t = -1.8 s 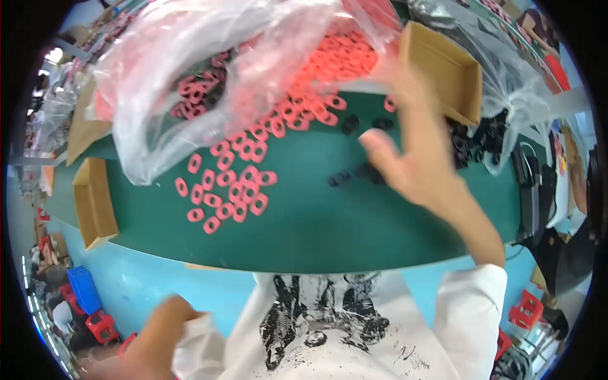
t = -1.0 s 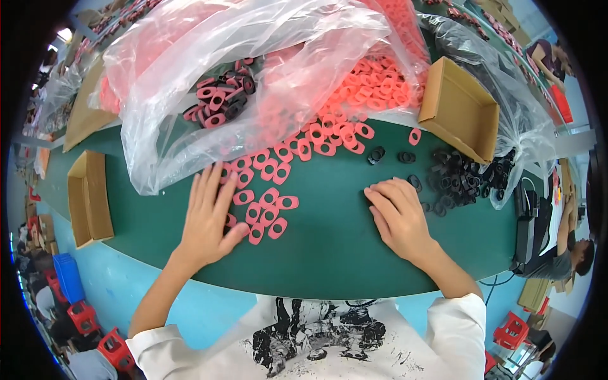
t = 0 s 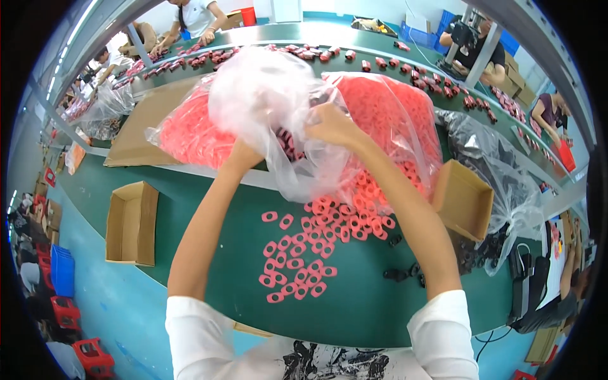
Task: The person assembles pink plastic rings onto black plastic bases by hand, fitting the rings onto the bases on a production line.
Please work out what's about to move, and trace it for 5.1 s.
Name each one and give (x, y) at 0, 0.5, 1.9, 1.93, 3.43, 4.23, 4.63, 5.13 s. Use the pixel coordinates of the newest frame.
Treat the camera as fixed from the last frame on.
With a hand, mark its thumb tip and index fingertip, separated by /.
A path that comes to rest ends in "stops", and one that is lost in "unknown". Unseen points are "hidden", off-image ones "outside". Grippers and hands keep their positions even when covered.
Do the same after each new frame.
clear plastic bag of assembled parts: (280, 119) (294, 106) (268, 172) stops
black plastic base: hidden hidden hidden hidden hidden (359, 289) (335, 270) (344, 269)
left hand: (278, 117)/(281, 101) (235, 130)/(229, 135) (297, 209)/(297, 178) (288, 233)/(288, 200) unknown
right hand: (310, 135)/(316, 128) (360, 120)/(371, 106) (384, 139)/(395, 99) (390, 172)/(400, 132) (373, 297)/(375, 279) (425, 287)/(432, 271) (386, 304)/(384, 294) (368, 297)/(365, 284)

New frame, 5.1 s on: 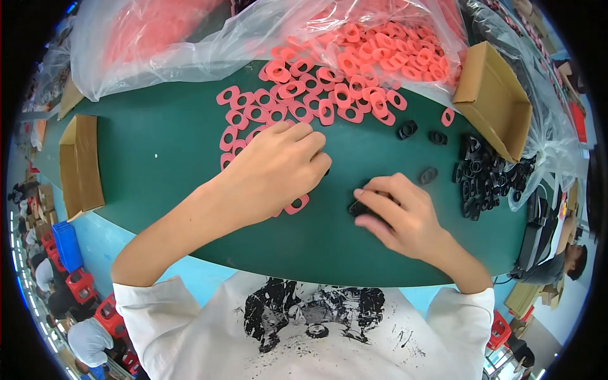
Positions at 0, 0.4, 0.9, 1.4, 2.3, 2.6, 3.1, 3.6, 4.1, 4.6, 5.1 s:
black plastic base: (327, 171) (334, 166) (343, 160) (351, 155) stops
black plastic base: (359, 206) (346, 206) (301, 208) (304, 224) (314, 218) (314, 212) (316, 212) (304, 209) (342, 217) (352, 218) (352, 218)
black plastic base: hidden hidden hidden hidden (248, 199) (257, 204) (254, 201) (273, 200) (283, 217) (294, 229) (304, 240)
black plastic base: hidden hidden hidden hidden hidden hidden hidden hidden hidden (460, 174) (390, 184)
pink plastic ring: hidden hidden (292, 206) (302, 216) (308, 209) (308, 208) (309, 207) (326, 210) (342, 213) (357, 216) (357, 216)
left hand: (300, 175)/(305, 171) (304, 174)/(307, 167) (306, 177)/(309, 163) (343, 170)/(342, 151) (249, 209)/(256, 176) (256, 212)/(256, 185) (267, 213)/(273, 198) (262, 210)/(279, 197) (268, 227)/(284, 215) (299, 246)/(313, 232) (302, 249)/(318, 234)
right hand: (364, 214)/(359, 195) (358, 223)/(346, 194) (317, 221)/(306, 204) (316, 232)/(313, 217) (317, 229)/(322, 215) (320, 221)/(320, 207) (329, 216)/(321, 203) (312, 217)/(310, 201) (345, 228)/(345, 211) (450, 182)/(461, 179) (406, 196)/(394, 181)

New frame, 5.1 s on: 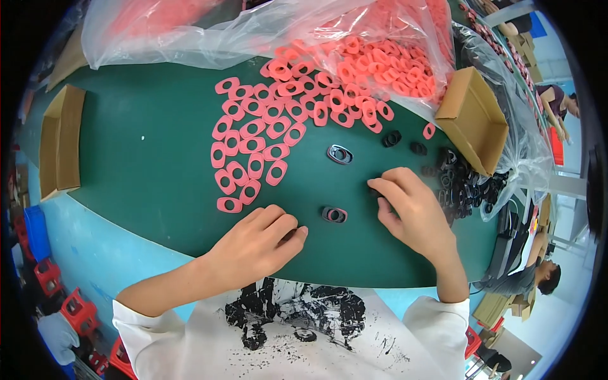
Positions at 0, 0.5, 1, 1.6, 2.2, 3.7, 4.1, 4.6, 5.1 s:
black plastic base: (333, 215) (333, 215) (333, 215) (333, 215) hidden (334, 213) (269, 209) (276, 200) (256, 194)
black plastic base: (288, 235) (275, 235) (287, 237) (282, 239) (289, 241) (302, 235) stops
black plastic base: (373, 185) (343, 190) hidden hidden (294, 181) (301, 180) stops
black plastic base: hidden hidden hidden hidden hidden (249, 205) (229, 206) (223, 208) (237, 220)
left hand: (282, 246)/(300, 230) (273, 249)/(295, 229) (275, 247)/(285, 229) (271, 251)/(278, 232) (294, 251)/(305, 231) (243, 214)/(249, 191) (229, 216)/(225, 197) (215, 218)/(216, 195) (229, 230)/(233, 215)
right hand: (385, 199)/(376, 184) (356, 201)/(346, 186) (287, 178)/(274, 170) (281, 184)/(272, 173) (302, 192)/(300, 178) (350, 218)/(348, 208) (283, 223)/(274, 213) (288, 210)/(268, 196) (267, 202)/(250, 188)

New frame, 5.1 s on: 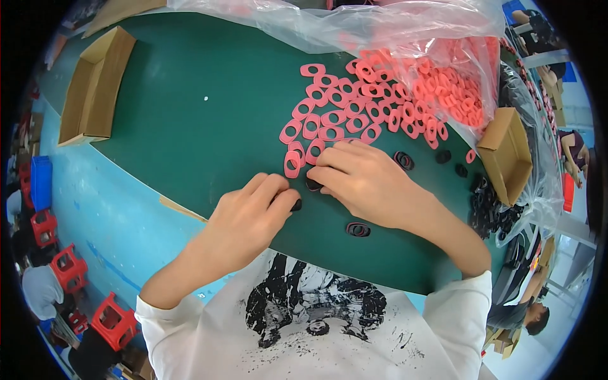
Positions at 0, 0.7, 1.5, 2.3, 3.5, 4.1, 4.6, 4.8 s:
black plastic base: (404, 161) (404, 161) (404, 161) (404, 161) (404, 161) (404, 161) (397, 157) (389, 154)
black plastic base: (314, 182) (328, 186) (320, 185) (307, 185) (387, 213) (383, 214) (380, 214) hidden
black plastic base: (358, 229) (358, 229) (358, 229) (358, 229) (404, 201) (410, 207) hidden hidden
black plastic base: (295, 204) (292, 209) (285, 212) (274, 209) (335, 222) stops
left hand: (280, 214)/(291, 199) (281, 222)/(287, 203) (286, 196)/(280, 173) (273, 226)/(269, 216) (357, 232)/(380, 211) (369, 221)/(383, 211) (364, 218)/(379, 209) (360, 218)/(375, 210)
right hand: (326, 192)/(315, 175) (327, 188)/(346, 176) (324, 202)/(328, 191) (321, 197)/(325, 192) (407, 213)/(418, 209) (410, 218)/(423, 203) (390, 168)/(402, 153) (384, 165)/(394, 151)

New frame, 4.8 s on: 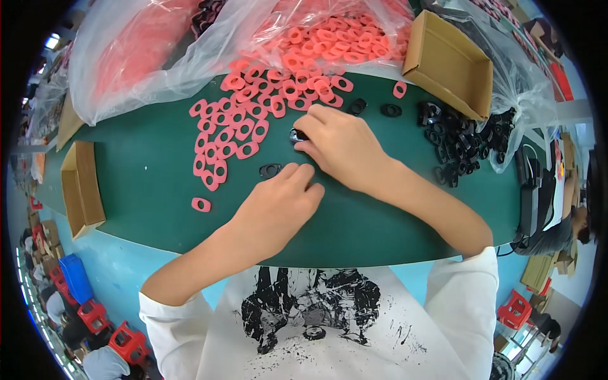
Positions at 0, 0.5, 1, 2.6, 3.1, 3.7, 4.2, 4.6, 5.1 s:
black plastic base: (298, 137) (315, 165) hidden hidden hidden hidden hidden hidden hidden
black plastic base: (357, 106) (357, 106) (357, 106) (358, 105) (298, 199) (200, 221) (202, 203) (196, 205) (213, 205)
black plastic base: (390, 110) (390, 110) (390, 110) (389, 111) (363, 132) (309, 169) (313, 170) (280, 185) (264, 188)
left hand: (301, 207)/(309, 194) (263, 183)/(270, 165) (274, 195)/(289, 163) (334, 109)/(340, 94) (301, 213)/(310, 190) (217, 234)/(193, 211) (205, 214)/(203, 198) (199, 219)/(197, 200) (211, 217)/(207, 203)
right hand: (301, 148)/(301, 131) (328, 178)/(315, 158) (298, 237)/(277, 219) (400, 125)/(398, 106) (370, 153)/(361, 130) (317, 189)/(304, 159) (322, 185)/(308, 161) (291, 198)/(272, 179) (285, 203)/(258, 178)

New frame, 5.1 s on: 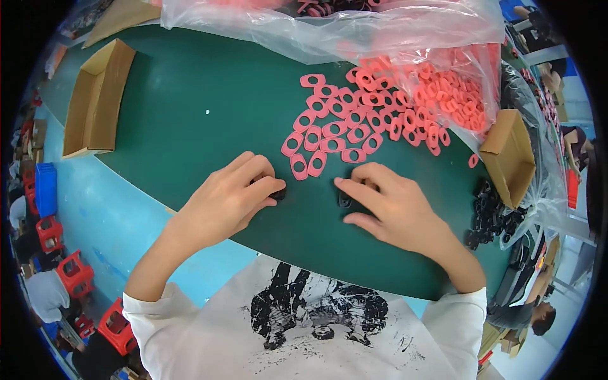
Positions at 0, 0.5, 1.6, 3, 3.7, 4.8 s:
black plastic base: (277, 193) (277, 195) (301, 234) hidden hidden hidden
black plastic base: (345, 198) (319, 166) (335, 208) stops
pink plastic ring: hidden hidden hidden (295, 254) (384, 263) hidden
left hand: (270, 204)/(275, 189) (270, 204)/(273, 192) (296, 244)/(300, 232) (285, 255)/(301, 250) (382, 270)/(362, 264) (426, 221)/(441, 211)
right hand: (354, 219)/(345, 186) (319, 189)/(321, 158) (328, 229)/(340, 202) (467, 189)/(473, 180) (449, 214)/(451, 204) (451, 206)/(459, 185)

